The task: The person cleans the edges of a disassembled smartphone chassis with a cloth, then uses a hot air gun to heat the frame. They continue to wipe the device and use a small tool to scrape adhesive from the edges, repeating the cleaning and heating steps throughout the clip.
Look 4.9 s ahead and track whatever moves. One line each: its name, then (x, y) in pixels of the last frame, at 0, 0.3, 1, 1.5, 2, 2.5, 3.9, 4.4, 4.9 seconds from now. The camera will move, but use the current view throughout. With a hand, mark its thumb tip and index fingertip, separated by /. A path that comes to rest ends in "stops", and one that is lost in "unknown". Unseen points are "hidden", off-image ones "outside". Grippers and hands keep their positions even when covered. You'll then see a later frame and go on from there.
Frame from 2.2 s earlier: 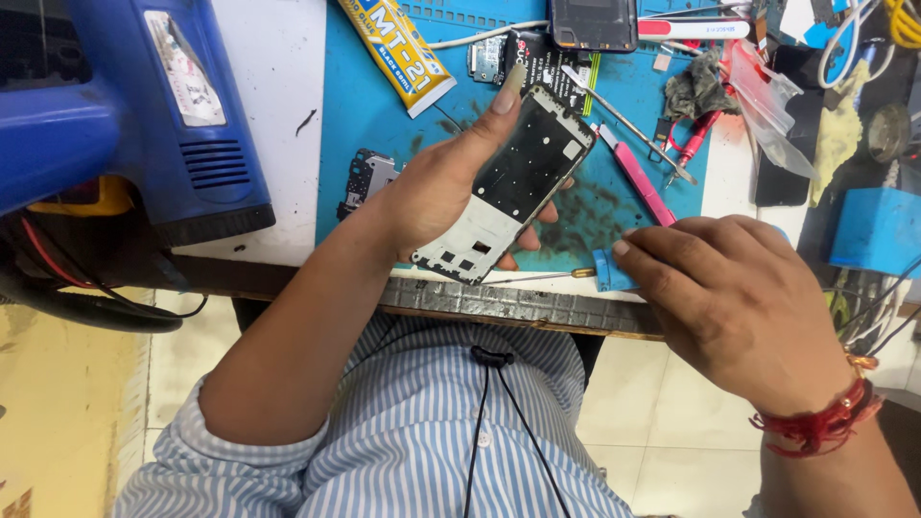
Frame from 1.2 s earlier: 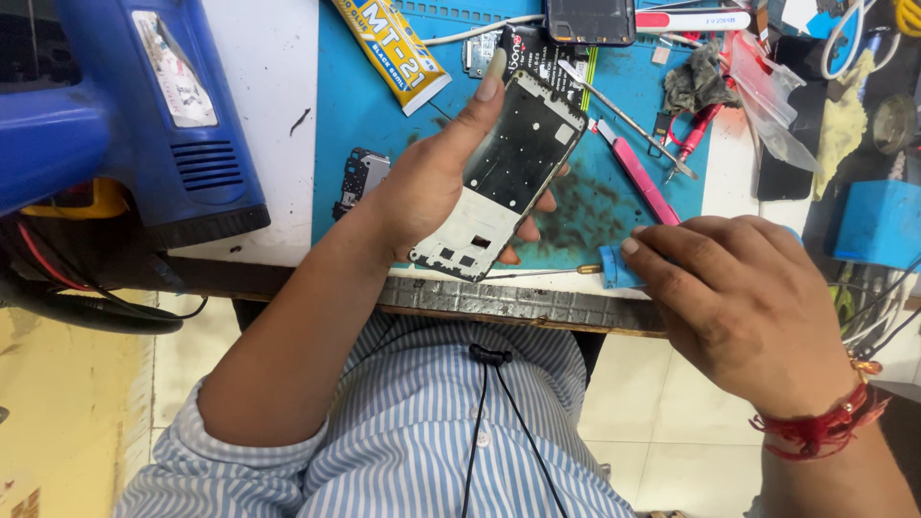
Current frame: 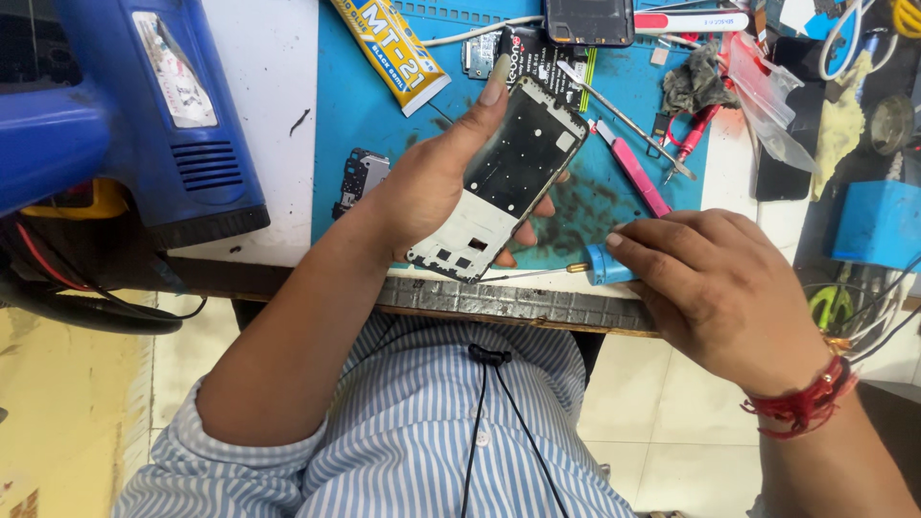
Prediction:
black and silver smartphone chassis: (499, 181) (498, 174) (488, 163) (488, 161) (487, 160) (487, 160) (449, 138) (443, 137) (432, 133)
blue rotary glue remover tool: (612, 265) (610, 269) (592, 290) (582, 292) (574, 294) (570, 293) (575, 317) (549, 323) (534, 326)
left hand: (486, 81)/(557, 152) (474, 78)/(556, 138) (450, 71)/(537, 103) (449, 68)/(534, 96) (447, 69)/(532, 97) (445, 70)/(531, 94) (307, 91)/(497, 84) (297, 110)/(482, 80) (284, 131)/(464, 76)
right hand: (642, 289)/(615, 241) (638, 294)/(614, 247) (595, 314)/(599, 266) (579, 315)/(587, 269) (569, 315)/(581, 272) (563, 318)/(576, 271) (549, 321)/(593, 296) (531, 330)/(567, 299) (514, 334)/(550, 304)

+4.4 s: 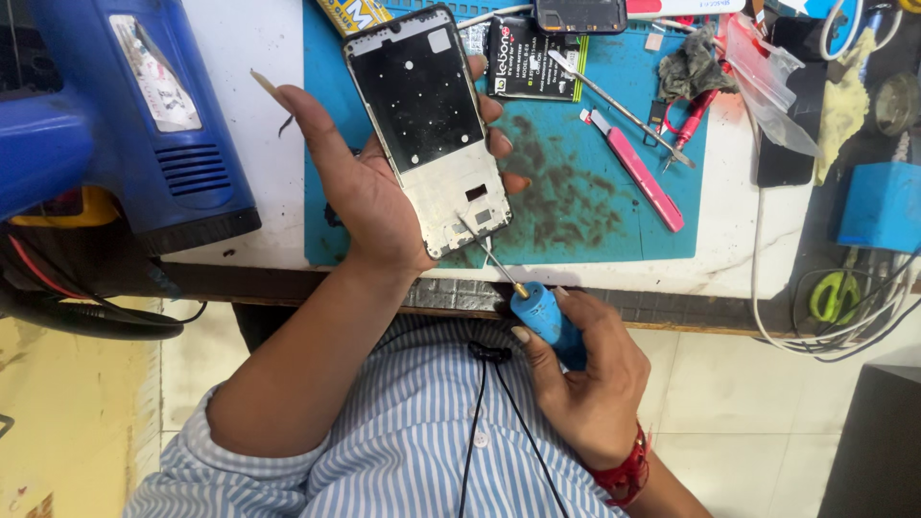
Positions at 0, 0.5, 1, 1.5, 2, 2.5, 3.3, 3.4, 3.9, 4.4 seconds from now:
black and silver smartphone chassis: (429, 132) (418, 128) (406, 132) (400, 133) (380, 131) (368, 135) (370, 157) (367, 162) (370, 170) (384, 187)
blue rotary glue remover tool: (545, 319) (530, 323) (509, 328) (502, 325) (504, 325) (503, 323) (516, 325) stops
left hand: (278, 109)/(468, 72) (266, 131)/(449, 68) (254, 156)/(428, 72) (250, 169)/(421, 72) (242, 190)/(388, 85) (250, 224)/(373, 85) (280, 242)/(366, 115) (282, 242)/(365, 118) (303, 263)/(361, 112) (341, 295)/(358, 113)
right hand: (527, 327)/(563, 295) (510, 331)/(546, 300) (488, 343)/(523, 306) (483, 346)/(509, 304) (484, 347)/(508, 306) (484, 344)/(502, 304) (498, 343)/(515, 306) (498, 343)/(513, 308) (496, 345)/(513, 307) (497, 343)/(520, 305)

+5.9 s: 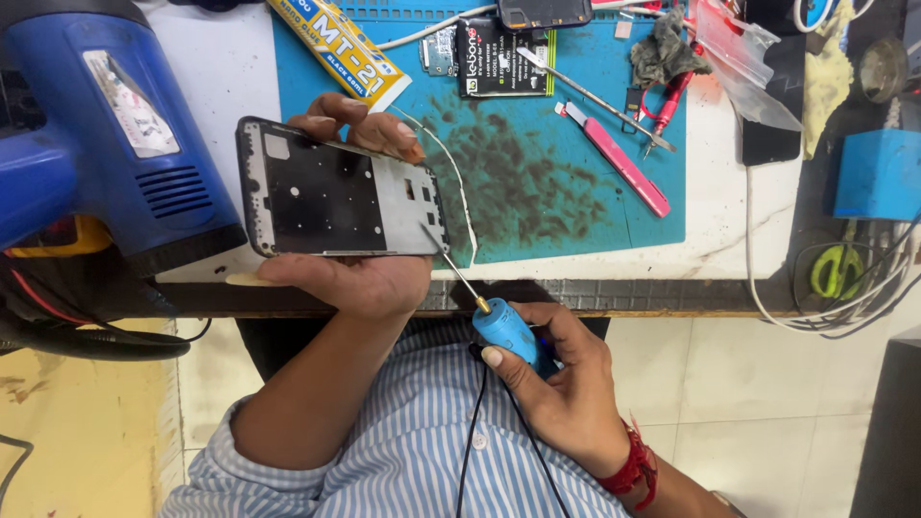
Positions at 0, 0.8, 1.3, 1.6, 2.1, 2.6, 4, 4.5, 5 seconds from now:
black and silver smartphone chassis: (343, 191) (346, 166) (350, 169) (351, 168) (352, 171) (357, 175) (407, 182) (421, 187) (445, 192)
blue rotary glue remover tool: (508, 332) (507, 339) (498, 341) (494, 339) (492, 339) (488, 337) (472, 327) stops
left hand: (262, 279)/(338, 145) (223, 193)/(352, 121) (229, 177)/(358, 112) (230, 178)/(360, 113) (235, 189)/(365, 113) (243, 201)/(367, 115) (312, 207)/(423, 120) (335, 218)/(442, 115) (360, 219)/(475, 128)
right hand: (492, 350)/(509, 312) (490, 355)/(517, 316) (481, 362)/(507, 319) (478, 362)/(502, 318) (474, 361)/(498, 317) (470, 360)/(494, 314) (453, 353)/(471, 302) stops

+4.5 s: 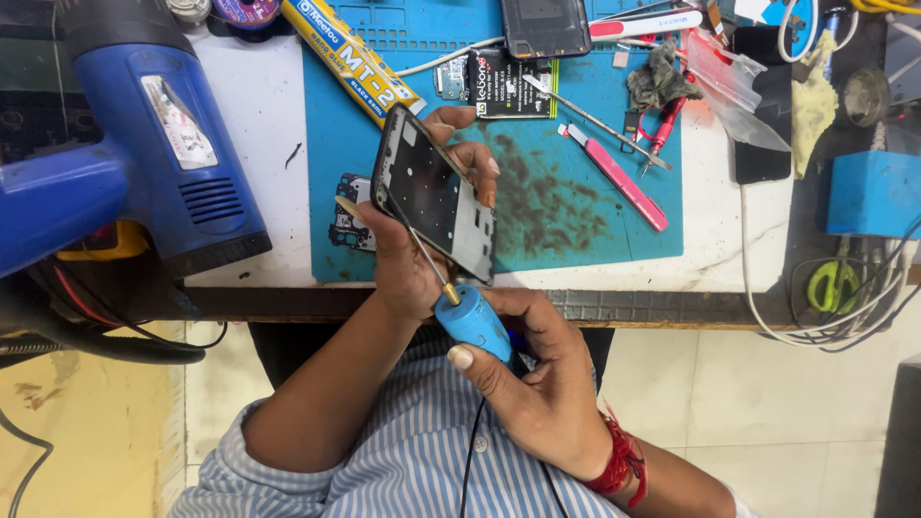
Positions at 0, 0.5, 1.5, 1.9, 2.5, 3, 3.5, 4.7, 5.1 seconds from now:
black and silver smartphone chassis: (435, 194) (456, 199) (456, 195) (457, 197) (476, 200) (469, 195) (518, 242) (486, 236) (489, 231)
blue rotary glue remover tool: (476, 325) (478, 326) (505, 304) (521, 295) (548, 254) (713, 197) (735, 205) stops
pink utility knife: (622, 180) (622, 180) (622, 180) (622, 180) (622, 180) (622, 180) (627, 161) hidden (625, 221)
left hand: (358, 220)/(454, 130) (379, 222)/(484, 142) (366, 200)/(489, 144) (362, 176)/(496, 147) (393, 169)/(514, 154) (391, 176)/(489, 109) (512, 172)/(517, 139) (478, 335)/(440, 200) (492, 322)/(459, 205)
right hand: (458, 355)/(475, 303) (463, 357)/(479, 303) (482, 325)/(517, 282) (500, 305)/(533, 268) (529, 261)/(570, 234) (685, 204)/(733, 177) (632, 159)/(632, 151) (526, 193)/(526, 182) (506, 170)/(492, 149)

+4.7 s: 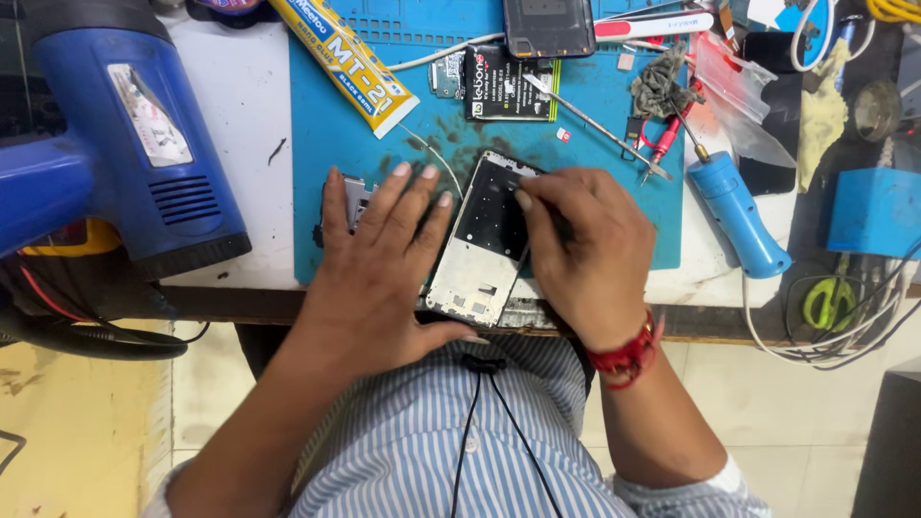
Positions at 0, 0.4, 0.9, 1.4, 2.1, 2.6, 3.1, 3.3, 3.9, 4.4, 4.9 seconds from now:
black and silver smartphone chassis: (485, 240) (488, 234) (503, 220) (498, 221) (497, 220) (497, 219) (494, 221) (494, 221) (500, 211) (509, 212) (513, 217)
pink utility knife: hidden (622, 226) (604, 311) (540, 160) (528, 161) (528, 166) (526, 157) (525, 162) (505, 224) (584, 195) (637, 266)
left hand: (473, 341)/(438, 201) (487, 328)/(458, 206) (483, 309)/(460, 207) (491, 315)/(457, 213) (490, 313)/(458, 212) (489, 312)/(460, 211) (490, 313)/(460, 212) (490, 314)/(460, 214) (491, 312)/(459, 211) (522, 322)/(491, 219) (430, 269)/(457, 228)
right hand: (528, 198)/(530, 186) (509, 173)/(495, 150) (494, 335)/(459, 303) (508, 143)/(512, 134) (498, 148)/(499, 135) (500, 152)/(501, 143) (500, 145)/(505, 139) (497, 152)/(502, 146) (482, 218)/(477, 206) (569, 182)/(574, 161) (595, 235)/(594, 190)

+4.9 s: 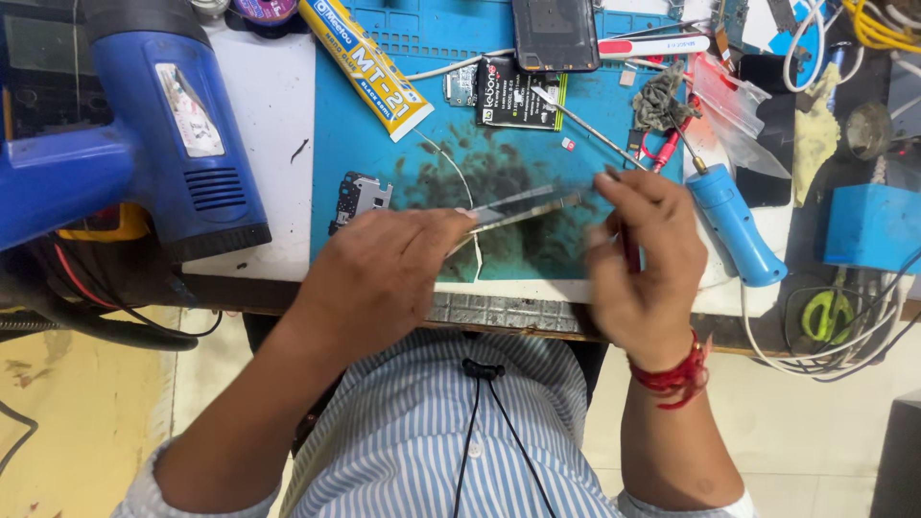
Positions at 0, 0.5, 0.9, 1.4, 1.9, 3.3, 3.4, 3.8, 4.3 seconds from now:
black and silver smartphone chassis: (515, 210) (495, 202) (482, 208) (456, 185) (454, 174) (462, 162) stops
pink utility knife: (630, 248) (578, 232) (580, 232) (583, 231) (523, 151) (514, 166) (514, 168) (495, 135) (610, 194)
left hand: (436, 259)/(463, 219) (510, 281)/(476, 204) (481, 235)/(462, 179) (448, 217)/(430, 140) (446, 211)/(416, 137) (454, 217)/(428, 138) stops
right hand: (592, 228)/(591, 185) (520, 261)/(532, 233) (547, 267)/(523, 229) (567, 228)/(563, 200) (500, 151)/(496, 137) (494, 168)/(489, 151) (493, 168)/(490, 153) (498, 148)/(495, 137) (493, 145)/(491, 137)

